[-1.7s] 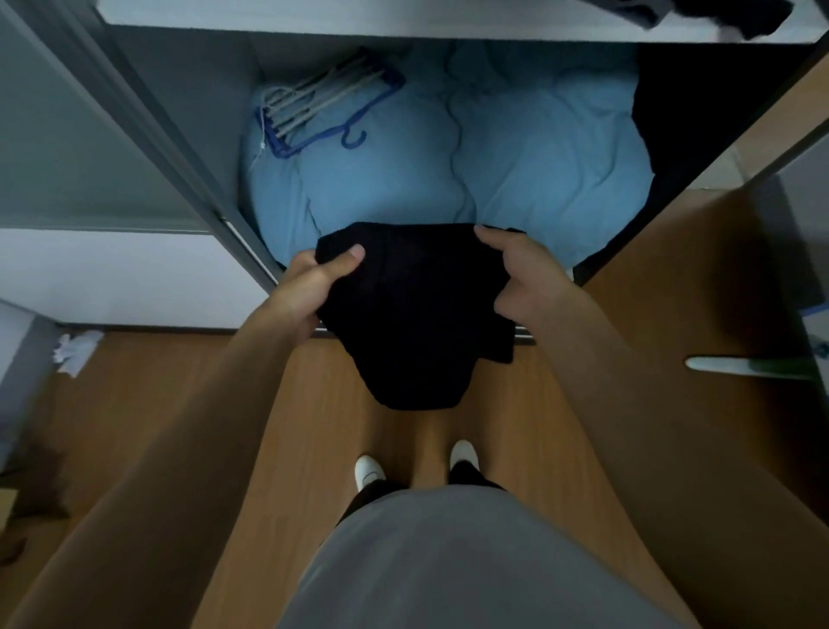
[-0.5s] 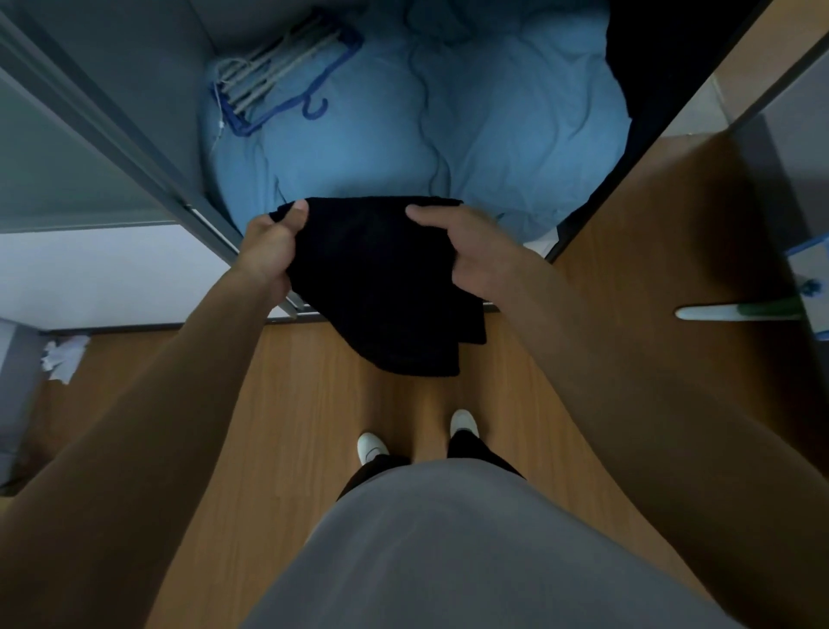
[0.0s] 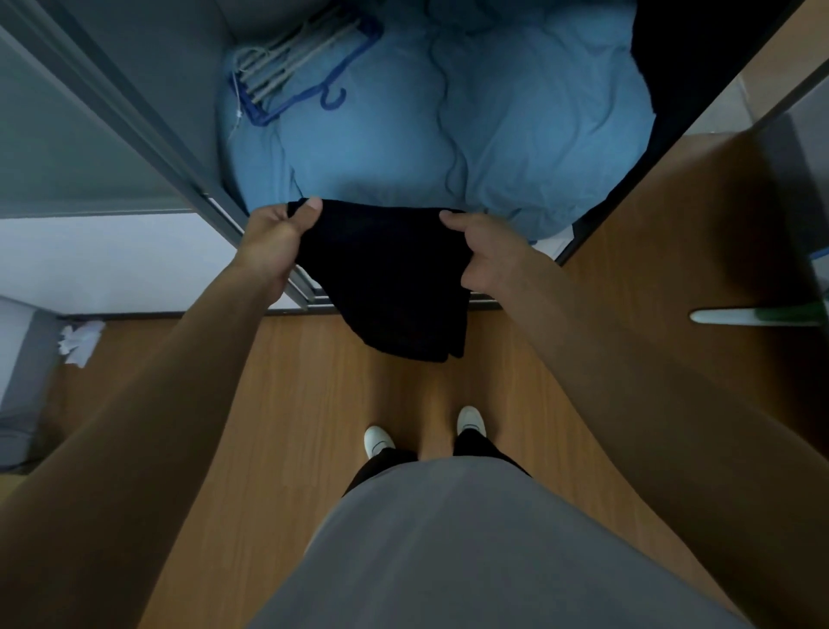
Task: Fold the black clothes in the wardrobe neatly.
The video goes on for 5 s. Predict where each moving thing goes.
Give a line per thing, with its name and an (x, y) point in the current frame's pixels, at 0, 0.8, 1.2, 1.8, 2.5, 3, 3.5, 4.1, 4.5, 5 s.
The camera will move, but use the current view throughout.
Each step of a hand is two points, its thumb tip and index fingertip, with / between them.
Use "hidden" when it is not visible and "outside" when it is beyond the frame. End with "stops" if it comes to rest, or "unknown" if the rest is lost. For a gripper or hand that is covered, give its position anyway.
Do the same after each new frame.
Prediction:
plain black trousers: (392, 275) (390, 278) (366, 259) (382, 217) (320, 283) (388, 290) (433, 276) (394, 319) (418, 311) (368, 284)
left hand: (318, 202)/(332, 214) (343, 247)/(334, 201) (316, 244)/(289, 201) (343, 166)/(349, 173) (231, 254)/(256, 259) (307, 241)/(331, 237) (374, 261)/(393, 267) (365, 243)/(359, 252) (379, 333)/(358, 255) (337, 276)/(324, 249)
right hand: (429, 220)/(425, 222) (425, 235)/(428, 219) (392, 211)/(406, 205) (447, 203)/(442, 194) (345, 217)/(330, 225) (432, 210)/(399, 222) (495, 196)/(466, 205) (444, 272)/(449, 275) (456, 268)/(447, 262) (444, 278)/(448, 273)

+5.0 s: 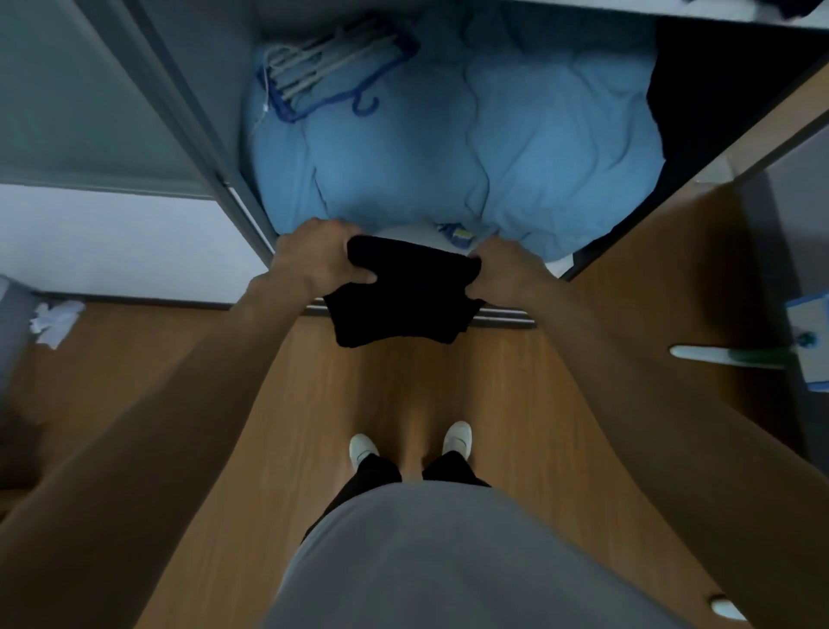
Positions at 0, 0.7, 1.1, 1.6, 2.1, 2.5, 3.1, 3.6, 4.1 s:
plain black trousers: (407, 291) (365, 25) outside outside outside outside outside stops
left hand: (376, 280)/(364, 252) outside outside outside outside outside outside outside outside
right hand: (478, 291)/(484, 288) outside/(392, 65) outside outside outside outside outside outside outside

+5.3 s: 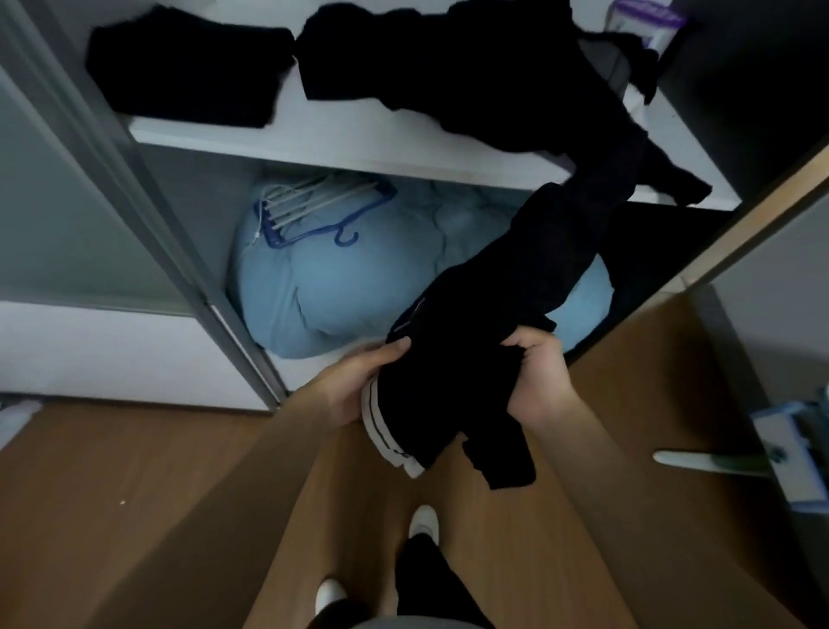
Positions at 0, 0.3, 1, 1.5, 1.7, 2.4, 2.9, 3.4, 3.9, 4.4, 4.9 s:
black trousers with striped waistband: (473, 337) (384, 429) (330, 454) (394, 444) (401, 451) (406, 485) (408, 477) (422, 455) (435, 459) (411, 475) (381, 446)
left hand: (414, 344)/(426, 348) (344, 357)/(347, 340) (364, 364)/(336, 336) (345, 405)/(329, 409) (351, 411)/(347, 411) (342, 377)/(345, 386) (355, 394)/(382, 374) (370, 389)/(403, 393) (365, 384)/(358, 403) (373, 335)/(366, 353) (331, 310)/(325, 340)
right hand: (487, 348)/(472, 325) (426, 455)/(427, 446) (379, 352)/(378, 359) (453, 342)/(456, 368) (490, 336)/(482, 352) (430, 437)/(420, 433) (459, 419)/(453, 412) (481, 397)/(477, 398) (474, 385)/(463, 376) (447, 405)/(425, 392) (431, 436)/(417, 426)

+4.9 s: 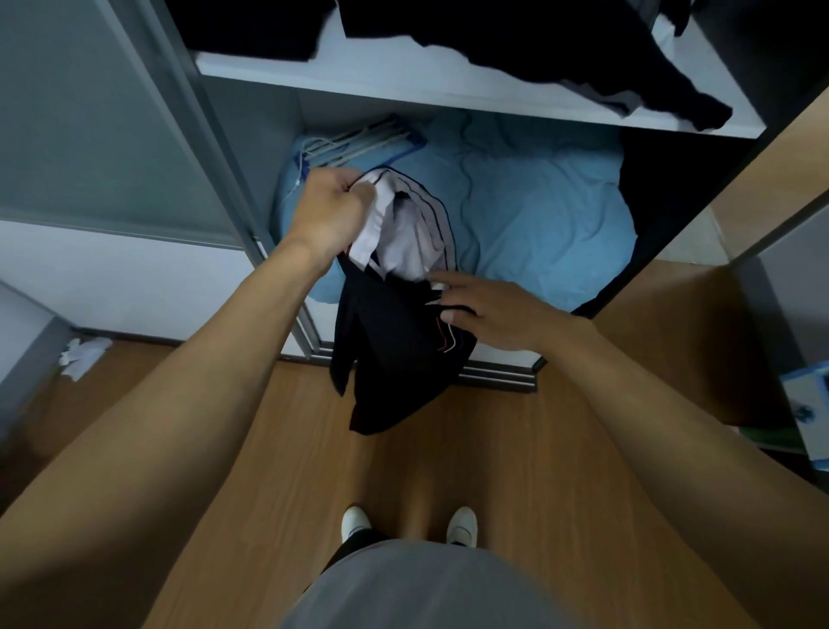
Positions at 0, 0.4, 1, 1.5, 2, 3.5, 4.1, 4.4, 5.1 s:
black trousers with striped waistband: (399, 318) (394, 316) (420, 352) (420, 351) (390, 322) (441, 306) (446, 338) (464, 371) (448, 388)
left hand: (361, 195)/(355, 210) (365, 200)/(369, 211) (423, 269)/(417, 282) (411, 278)/(403, 289) (384, 253)/(372, 258) (416, 218)/(422, 235) (400, 229)/(426, 254) (408, 306)/(413, 312) (412, 330)/(411, 325)
right hand: (442, 314)/(432, 313) (430, 312)/(447, 326) (442, 289)/(430, 285) (451, 286)/(446, 289) (463, 263)/(454, 249) (496, 270)/(486, 266) (519, 298)/(496, 297) (536, 293)/(516, 301) (523, 305)/(484, 312)

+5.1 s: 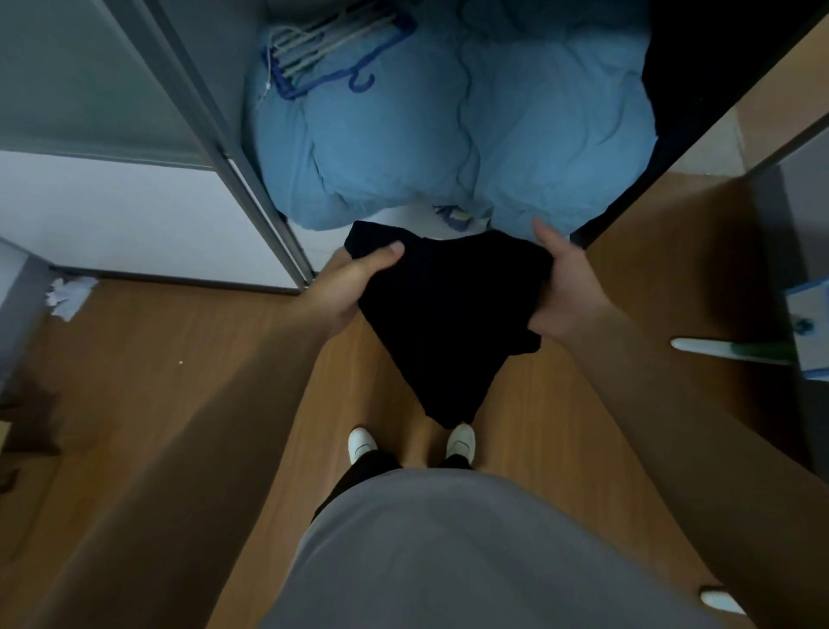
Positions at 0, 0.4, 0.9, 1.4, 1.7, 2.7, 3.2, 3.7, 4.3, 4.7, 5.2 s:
black trousers with striped waistband: (447, 311) (429, 295) (412, 306) (407, 295) (407, 300) (431, 299) (470, 320) (469, 273) (430, 312) (442, 321) (378, 286)
left hand: (405, 248)/(404, 243) (406, 241)/(414, 244) (367, 241)/(373, 254) (374, 229)/(375, 232) (374, 221)/(362, 216) (386, 267)/(369, 241) (444, 308)/(414, 273) (429, 241)/(432, 236) (336, 239)/(367, 260) (403, 341)/(403, 315) (343, 274)/(353, 253)
right hand: (532, 214)/(486, 225) (489, 251)/(473, 250) (454, 255)/(441, 264) (475, 245)/(470, 227) (464, 260)/(464, 239) (482, 267)/(475, 238) (512, 257)/(494, 232) (538, 249)/(523, 238) (454, 289)/(452, 268) (456, 280)/(452, 266) (425, 298)/(427, 285)

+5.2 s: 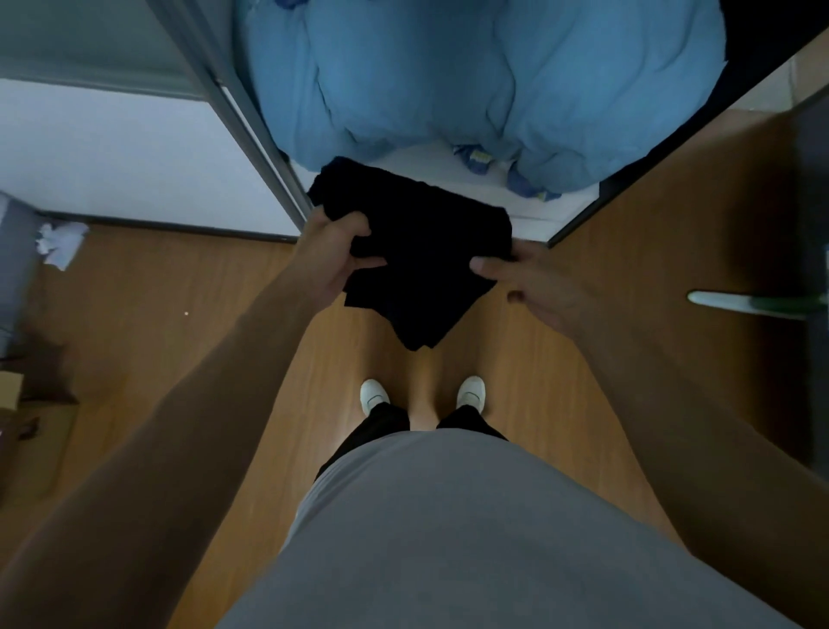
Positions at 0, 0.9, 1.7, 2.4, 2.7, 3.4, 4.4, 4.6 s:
black trousers with striped waistband: (414, 249) outside hidden outside outside outside outside outside
left hand: (376, 235)/(386, 210) outside unknown
right hand: (469, 264)/(468, 247) outside unknown

